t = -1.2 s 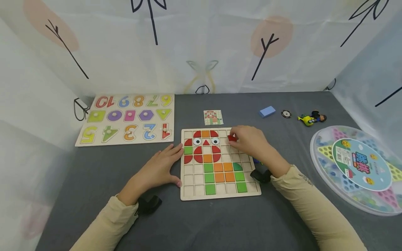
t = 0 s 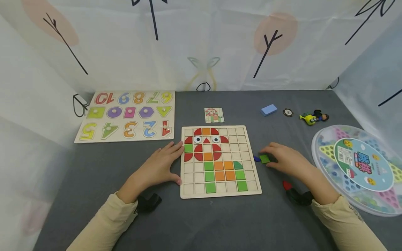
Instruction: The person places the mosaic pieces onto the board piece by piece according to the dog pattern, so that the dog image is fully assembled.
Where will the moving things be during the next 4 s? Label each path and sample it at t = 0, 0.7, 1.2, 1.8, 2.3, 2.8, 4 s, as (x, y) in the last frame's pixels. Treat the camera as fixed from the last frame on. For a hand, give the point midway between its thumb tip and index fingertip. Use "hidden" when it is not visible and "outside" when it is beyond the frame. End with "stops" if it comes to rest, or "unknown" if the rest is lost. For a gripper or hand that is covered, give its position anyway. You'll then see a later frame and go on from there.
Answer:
green square mosaic piece: (264, 159) (252, 151) (226, 147) stops
red quarter-circle mosaic piece: (287, 185) (287, 185) (287, 185) (287, 185) (287, 185) (279, 183) (276, 182)
right hand: (259, 160) (247, 154) (223, 148) (239, 153) (283, 186) (274, 183) (273, 182)

